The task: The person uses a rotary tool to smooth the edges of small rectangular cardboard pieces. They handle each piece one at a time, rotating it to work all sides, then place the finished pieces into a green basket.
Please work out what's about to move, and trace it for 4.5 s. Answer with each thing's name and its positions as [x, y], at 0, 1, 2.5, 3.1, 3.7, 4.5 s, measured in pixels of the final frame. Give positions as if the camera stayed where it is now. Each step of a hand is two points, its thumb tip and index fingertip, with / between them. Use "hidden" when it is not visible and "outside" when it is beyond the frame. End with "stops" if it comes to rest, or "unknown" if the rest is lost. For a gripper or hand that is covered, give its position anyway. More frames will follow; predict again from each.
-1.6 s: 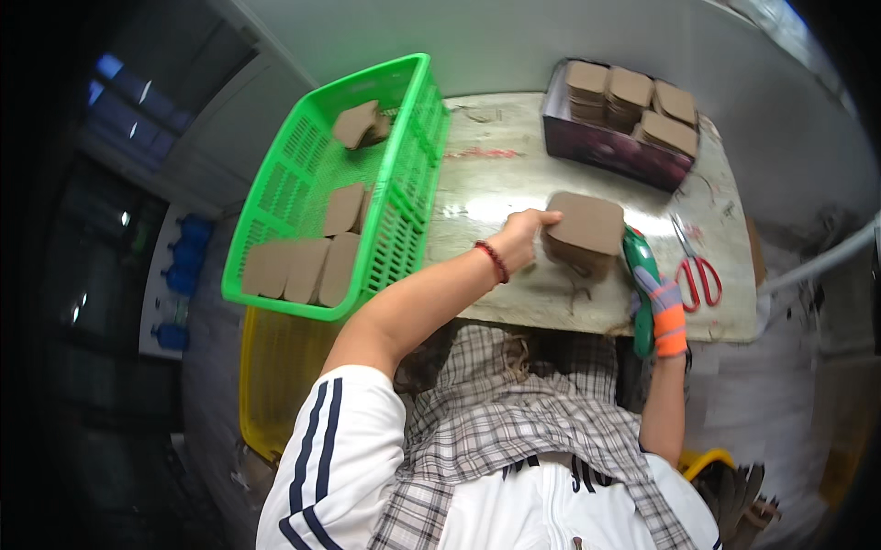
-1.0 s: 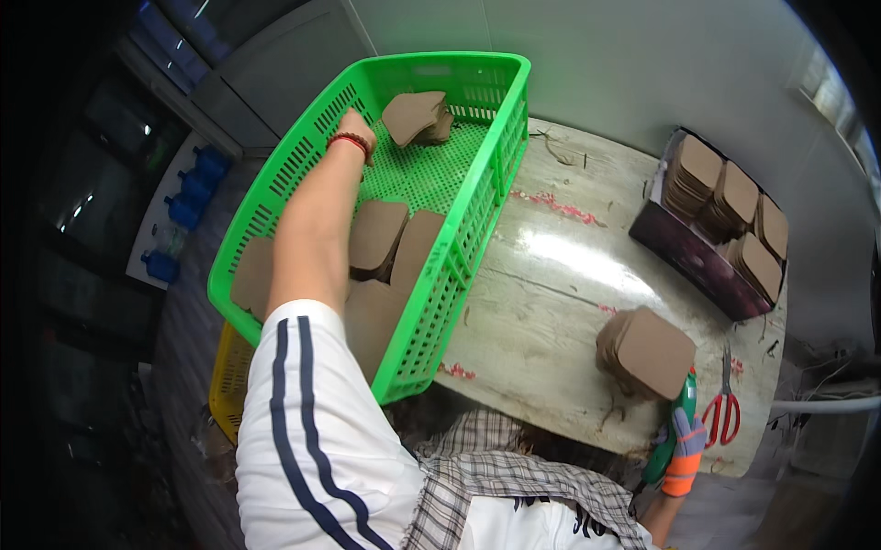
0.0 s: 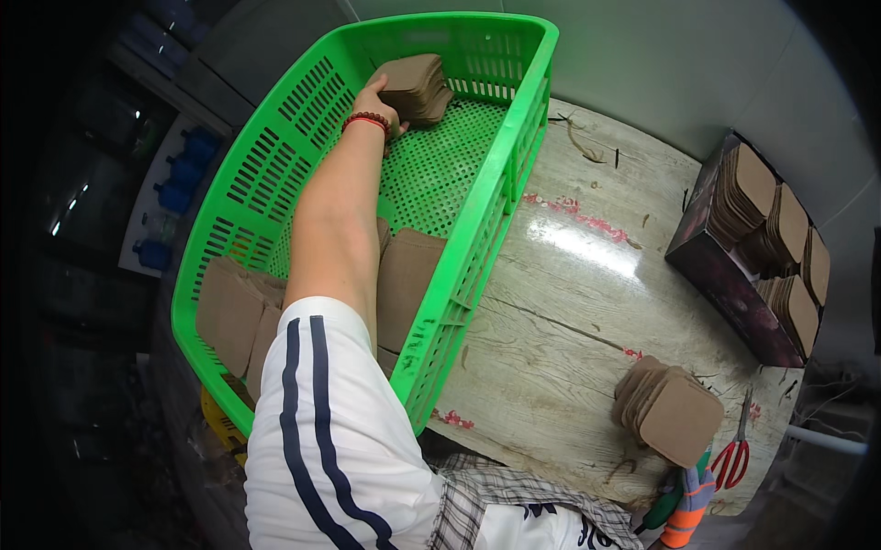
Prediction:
green electric cutting tool: [677, 488] [686, 465] [671, 468] [678, 502] [635, 542] outside
stack of brown cardboard pieces: [413, 88] [362, 23] [629, 313] [635, 407] stops
brown cardboard piece: hidden hidden [639, 286] [619, 342] [633, 430] [635, 474]
left hand: [384, 74]/[380, 98] [339, 5]/[339, 15] [616, 301]/[620, 247] [607, 356]/[604, 332] [617, 464]/[620, 425] [619, 495]/[632, 480]
right hand: [686, 470]/[684, 457] [684, 462]/[692, 441] [664, 467]/[672, 459] [664, 506]/[676, 496] outside/[630, 539] outside/[647, 545]

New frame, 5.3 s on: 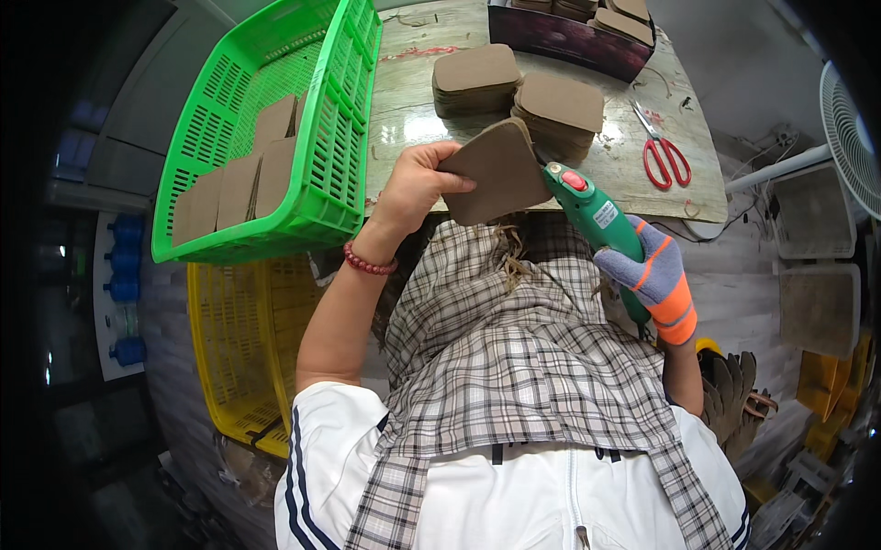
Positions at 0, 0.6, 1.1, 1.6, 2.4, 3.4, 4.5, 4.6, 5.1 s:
green electric cutting tool: [603, 227] [590, 223] [576, 241] [574, 241] [607, 230] [613, 206] [618, 224] [615, 222] [606, 223]
brown cardboard piece: [496, 173] [443, 181] [442, 202] [494, 241] [449, 165] [449, 165] [449, 165] [449, 165] hidden
brown cardboard piece: [475, 67] [475, 67] [475, 67] [475, 67] [483, 67] [514, 87] [508, 158] [511, 168] [494, 187]
left hand: [471, 185]/[481, 162] [444, 174]/[435, 149] [457, 192]/[457, 169] [496, 228]/[509, 152] [458, 88]/[457, 46] [517, 114]/[505, 93] [479, 173]/[493, 144] [481, 184]/[496, 155] [469, 184]/[476, 155]
right hand: [597, 256]/[603, 230] [591, 252]/[590, 235] [582, 272]/[579, 249] [575, 272]/[573, 246] [599, 250]/[607, 234] [606, 224]/[608, 219] [613, 249]/[616, 238] [609, 248]/[612, 237] [606, 247]/[606, 239]

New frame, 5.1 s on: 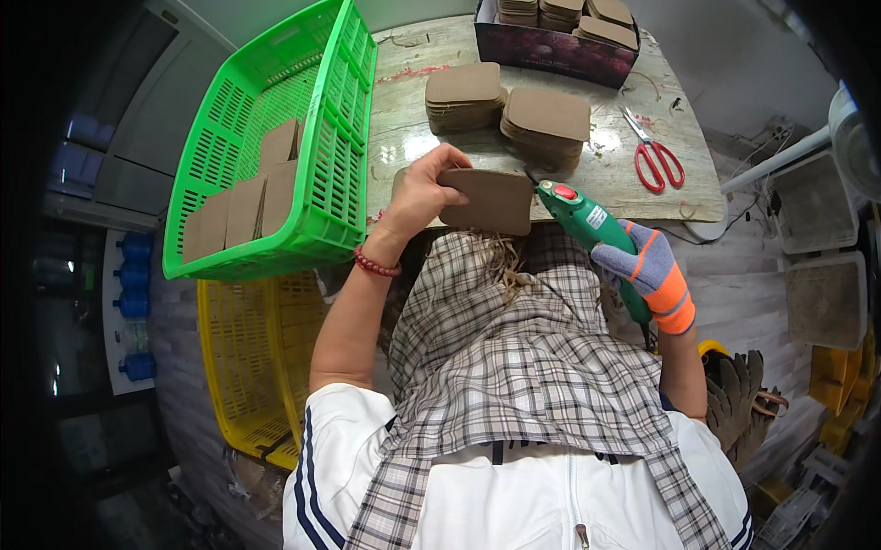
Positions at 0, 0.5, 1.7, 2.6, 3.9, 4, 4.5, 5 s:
green electric cutting tool: [596, 230] [576, 241] [582, 230] [594, 208] [605, 225] [603, 225] [596, 225] [582, 233]
brown cardboard piece: [485, 201] [475, 206] [416, 181] stops
brown cardboard piece: [463, 82] [463, 82] [466, 79] [467, 97] [494, 170] [494, 173] [496, 209] [464, 199]
left hand: [464, 199]/[468, 170] [468, 191]/[465, 174] [442, 98]/[443, 63] [477, 124]/[464, 107] [472, 185]/[481, 152] [472, 188]/[482, 155] [474, 215]/[486, 190] [453, 186]/[448, 168]
right hand: [596, 253]/[597, 245] [578, 264]/[579, 255] [577, 249]/[582, 241] [585, 225]/[591, 221] [602, 248]/[605, 237] [600, 249]/[604, 238] [591, 247]/[595, 238] [582, 255]/[584, 248]

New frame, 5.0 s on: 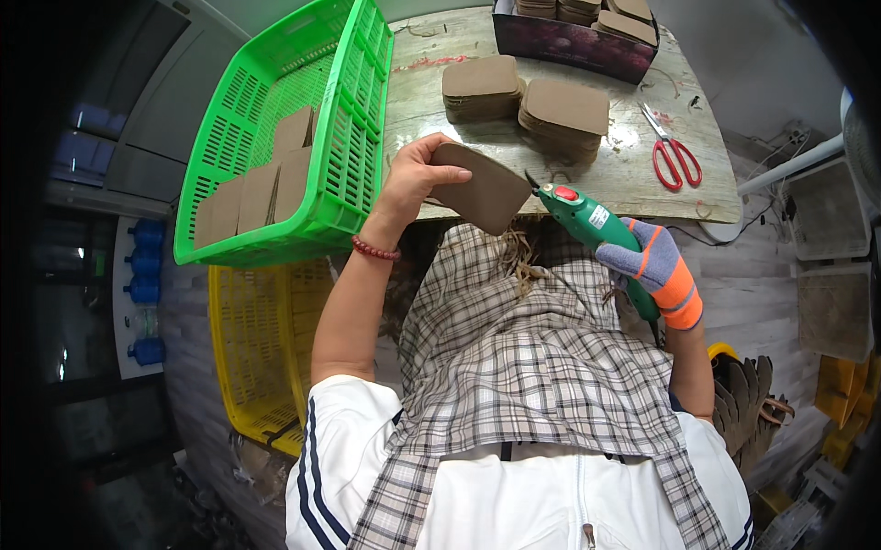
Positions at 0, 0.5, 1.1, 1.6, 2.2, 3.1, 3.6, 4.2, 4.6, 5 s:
green electric cutting tool: [599, 228] [583, 234] [589, 218] [593, 225] [605, 199] [624, 186] [621, 206] [603, 211] [584, 227] [578, 227]
brown cardboard piece: [480, 188] [495, 222] [437, 163] [424, 164] stops
brown cardboard piece: [479, 76] [479, 76] [479, 76] [481, 77] [463, 78] [533, 133] [506, 147] [492, 187] [464, 183] [491, 211]
left hand: [469, 176]/[464, 158] [498, 214]/[505, 194] [422, 169]/[416, 147] [459, 97]/[461, 57] [471, 101]/[454, 85] [541, 158]/[530, 135] [488, 166]/[495, 131] [474, 190]/[480, 162] [457, 171]/[453, 156] [492, 199]/[494, 182]
right hand: [598, 250]/[600, 243] [583, 259]/[586, 249] [591, 243]/[590, 233] [587, 244]/[592, 236] [596, 217]/[602, 215] [614, 206]/[620, 210] [618, 231]/[623, 226] [600, 235]/[599, 227] [584, 248]/[587, 240] [578, 252]/[582, 243]

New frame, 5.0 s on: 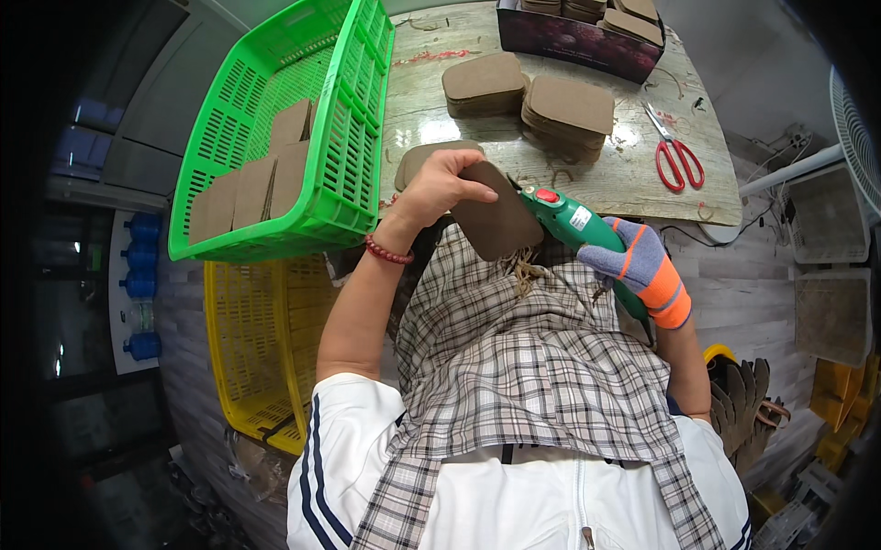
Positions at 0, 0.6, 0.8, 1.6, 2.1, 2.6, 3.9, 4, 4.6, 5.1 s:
green electric cutting tool: [581, 228] [589, 220] [593, 221] [594, 217] [602, 201] [614, 200] [613, 214] [611, 214] [588, 232] [573, 238]
brown cardboard piece: [496, 212] [435, 158] [443, 160] stops
brown cardboard piece: [482, 74] [482, 74] [482, 74] [478, 74] [426, 68] [510, 89] [522, 188] [519, 193] [482, 192] [504, 243]
brown cardboard piece: hidden hidden hidden [488, 83] [477, 111] stops
left hand: [493, 198]/[496, 180] [417, 155]/[410, 139] [428, 132]/[416, 101] [450, 93]/[442, 82] [434, 86]/[420, 84] [507, 111]/[493, 98] [497, 187]/[504, 164] [496, 191]/[503, 167] [473, 177]/[473, 156] [504, 230]/[516, 162]
right hand: [581, 254]/[584, 244] [587, 242]/[592, 236] [590, 242]/[594, 236] [593, 237]/[596, 228] [593, 221]/[600, 218] [603, 220]/[607, 219] [607, 238]/[610, 225] [607, 238]/[609, 228] [589, 255]/[593, 250] [572, 263]/[576, 252]

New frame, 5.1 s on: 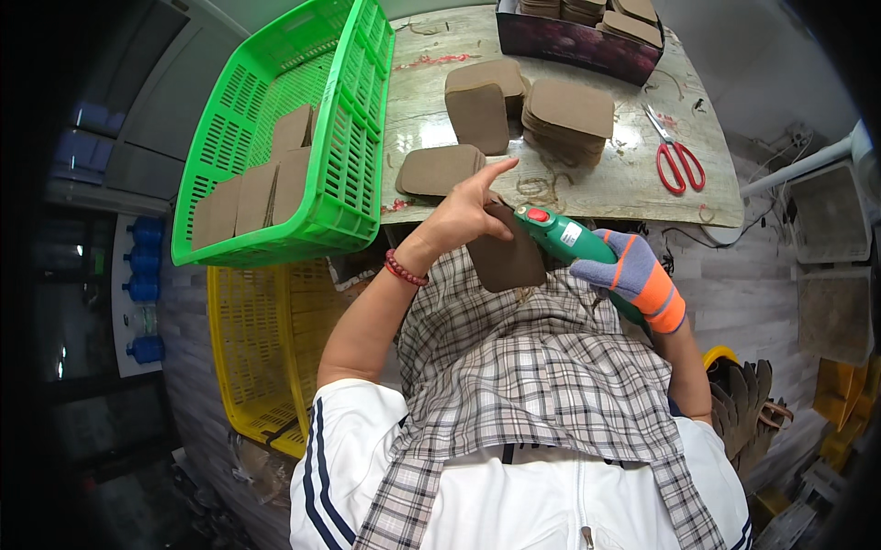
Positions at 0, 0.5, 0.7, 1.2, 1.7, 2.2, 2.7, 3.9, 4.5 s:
green electric cutting tool: [574, 242] [590, 233] [589, 235] [599, 215] [612, 208] [625, 202] [626, 220] [596, 233] [596, 237]
brown cardboard piece: [504, 247] [439, 164] [432, 178] [432, 178] [432, 178] [432, 178] [432, 178] hidden hidden
brown cardboard piece: [478, 118] [478, 118] [478, 118] [459, 86] [510, 104] [545, 144] [529, 165] [492, 193] [494, 191]
left hand: [505, 234]/[517, 166] [430, 154]/[412, 134] [468, 140]/[441, 124] [459, 108]/[440, 100] [513, 125]/[491, 106] [548, 164]/[533, 138] [510, 181]/[511, 149] [481, 177]/[475, 162] [478, 179]/[479, 162]
right hand: [573, 267]/[577, 255] [589, 253]/[593, 245] [587, 254]/[592, 246] [592, 234]/[598, 228] [603, 227]/[609, 224] [615, 222]/[620, 222] [621, 240]/[625, 236] [599, 255]/[601, 249] [596, 260]/[600, 251]

